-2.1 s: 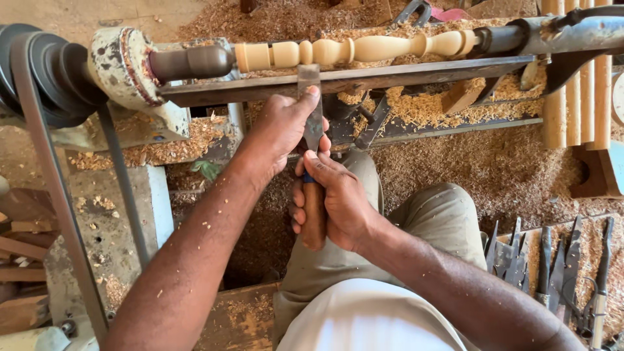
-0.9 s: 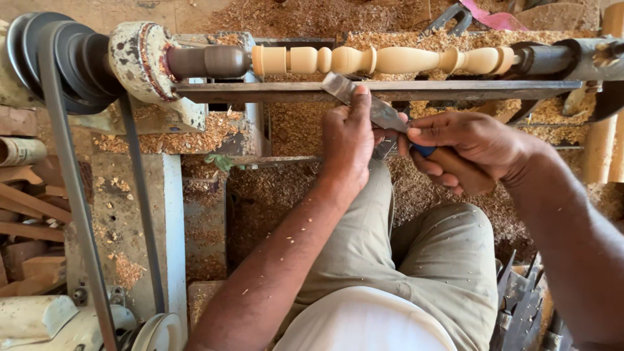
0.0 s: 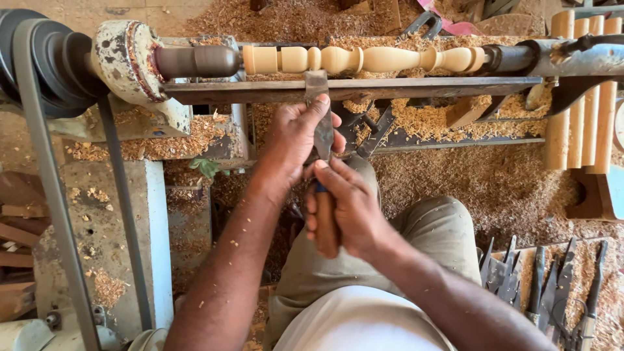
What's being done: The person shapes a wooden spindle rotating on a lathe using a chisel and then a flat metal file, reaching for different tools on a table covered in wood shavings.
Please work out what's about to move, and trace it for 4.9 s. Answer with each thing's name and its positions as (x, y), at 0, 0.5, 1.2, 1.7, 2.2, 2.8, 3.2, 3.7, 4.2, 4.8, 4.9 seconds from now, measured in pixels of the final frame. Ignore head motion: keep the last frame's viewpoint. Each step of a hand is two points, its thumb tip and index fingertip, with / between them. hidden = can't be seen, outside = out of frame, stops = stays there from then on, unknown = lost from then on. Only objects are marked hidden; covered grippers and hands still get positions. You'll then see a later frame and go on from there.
wood-handled chisel with blue collar: (323, 164) (289, 164) (262, 151) (279, 154) (310, 166) (355, 165) (373, 165) (378, 163) (378, 166) stops
left hand: (325, 97)/(334, 121) (317, 103)/(318, 130) (312, 100)/(300, 134) (324, 97)/(314, 131) (326, 96)/(329, 130) (349, 95)/(358, 127) (353, 96)/(366, 124) (357, 94)/(370, 123) (360, 98)/(372, 125) (358, 102)/(369, 130) (357, 102)/(368, 131)
right hand: (323, 166)/(311, 175) (291, 159)/(272, 171) (264, 139)/(248, 140) (281, 142)/(259, 152) (311, 152)/(301, 173) (355, 156)/(351, 179) (372, 152)/(372, 179) (375, 152)/(375, 179) (377, 154)/(376, 181) stops

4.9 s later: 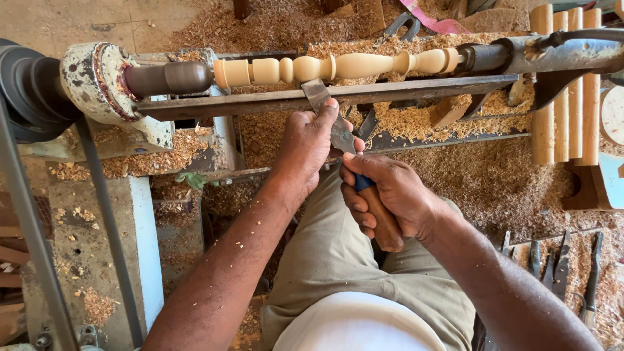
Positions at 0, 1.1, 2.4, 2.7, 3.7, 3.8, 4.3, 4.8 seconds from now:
wood-handled chisel with blue collar: (354, 165) (342, 168) (391, 184) (444, 237) outside outside hidden hidden
long flat metal file: hidden hidden hidden hidden (470, 348) (470, 348) (486, 305) (506, 254)
left hand: (331, 98)/(346, 126) (328, 101)/(339, 129) (342, 113)/(337, 135) (308, 74)/(308, 76) unknown
right hand: (350, 153)/(350, 180) (340, 156)/(336, 182) (388, 204)/(399, 161) (440, 253)/(456, 220) outside outside (472, 273)/(475, 275) (527, 251)/(537, 242)

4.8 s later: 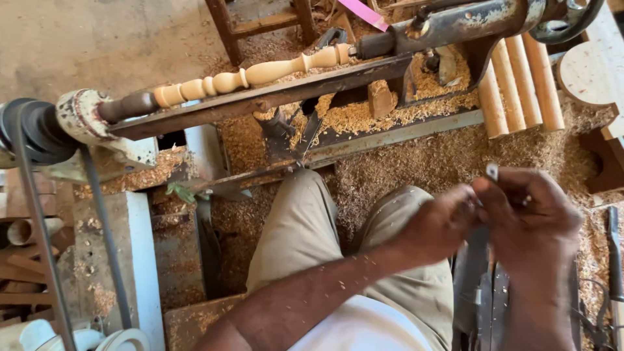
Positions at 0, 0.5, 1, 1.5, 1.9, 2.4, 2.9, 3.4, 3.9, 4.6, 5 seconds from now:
long flat metal file: (492, 210) (389, 200) (401, 196) (399, 193) (393, 200) (371, 212) (368, 210) (405, 187) (393, 202) (373, 210) (356, 213)
left hand: (483, 214)/(488, 212) (327, 95)/(346, 100) (318, 85)/(336, 92) (316, 84)/(334, 91) (316, 86)/(333, 93) (325, 84)/(342, 94) (328, 85)/(342, 96) (318, 91)/(335, 97) (328, 89)/(343, 96) (315, 95)/(331, 100) (322, 87)/(337, 96)
right hand: (486, 190)/(494, 180) (399, 217)/(392, 177) (403, 195)/(390, 158) (405, 195)/(391, 161) (396, 200)/(384, 163) (372, 214)/(375, 175) (366, 214)/(371, 177) (411, 195)/(399, 161) (396, 210)/(393, 174) (363, 220)/(369, 179) (330, 217)/(349, 177)

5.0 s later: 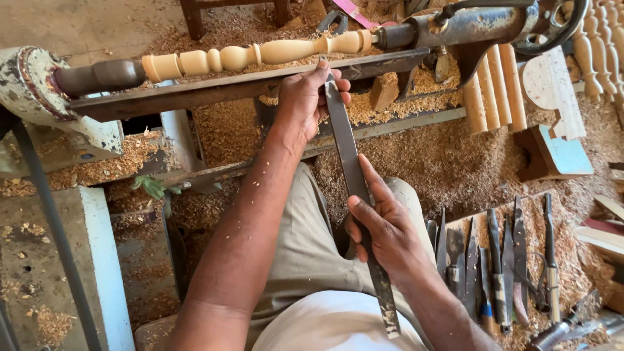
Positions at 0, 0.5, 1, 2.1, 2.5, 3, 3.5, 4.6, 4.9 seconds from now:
long flat metal file: (357, 195) (352, 192) (361, 190) (384, 176) (371, 183) (396, 169) (408, 153) (404, 152) (412, 135)
left hand: (324, 63)/(337, 74) (329, 62)/(339, 73) (326, 62)/(337, 72) (327, 60)/(340, 69) (330, 63)/(341, 73) (325, 62)/(339, 70) (317, 61)/(332, 65) (318, 55)/(331, 63) (321, 50)/(333, 55)
right hand: (352, 201)/(361, 160) (345, 201)/(358, 159) (356, 199)/(363, 157) (388, 190)/(385, 148) (370, 197)/(375, 157) (401, 182)/(391, 143) (415, 166)/(398, 130) (413, 166)/(398, 130) (425, 152)/(406, 119)

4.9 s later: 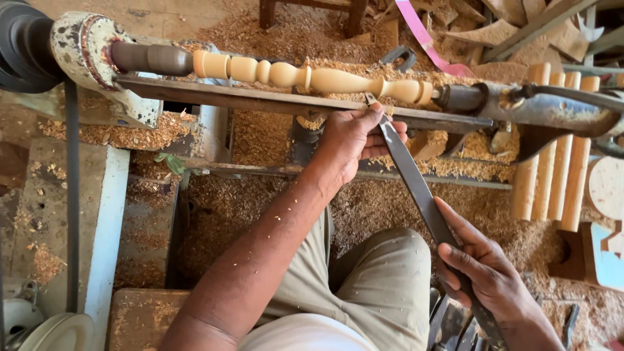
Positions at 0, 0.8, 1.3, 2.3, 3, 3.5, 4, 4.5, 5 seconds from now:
long flat metal file: (437, 224) (400, 226) (324, 239) (291, 238) (291, 237) (301, 236) (340, 218) (302, 231) (309, 234)
left hand: (378, 106)/(388, 113) (332, 118)/(349, 129) (308, 94)/(321, 110) (318, 92)/(328, 106) (316, 89)/(327, 103) (316, 87)/(326, 101) (308, 83)/(323, 97) (312, 87)/(324, 102) (311, 87)/(323, 103)
right hand: (444, 248)/(437, 203) (410, 253)/(400, 204) (308, 249)/(329, 201) (263, 238)/(302, 197) (261, 237)/(300, 196) (273, 235)/(307, 193) (323, 231)/(337, 185) (281, 240)/(311, 196) (287, 240)/(316, 195)

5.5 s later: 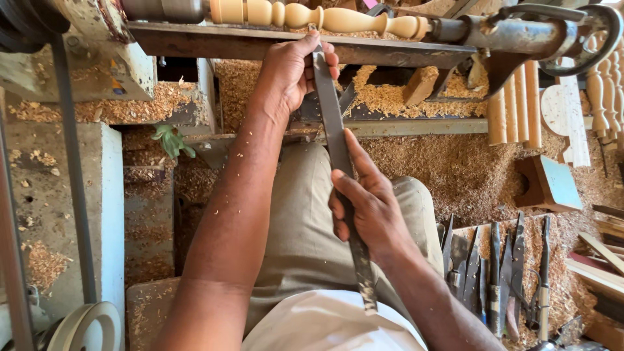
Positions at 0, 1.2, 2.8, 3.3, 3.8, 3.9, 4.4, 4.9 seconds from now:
long flat metal file: (342, 171) (350, 160) (578, 280) (527, 342) (519, 324) (517, 320) (509, 302) (509, 302)
dark pointed metal blade tool: (471, 276) (471, 276) hidden hidden hidden hidden hidden (524, 194)
left hand: (315, 30)/(328, 47) (313, 26)/(326, 42) (335, 82)/(334, 78) unknown
right hand: (335, 174)/(348, 132) (345, 163)/(353, 120) (491, 278)/(484, 276) (451, 331)/(449, 331) (443, 305)/(450, 303) (438, 298)/(448, 299) (473, 271)/(483, 266) (518, 247)/(529, 242)

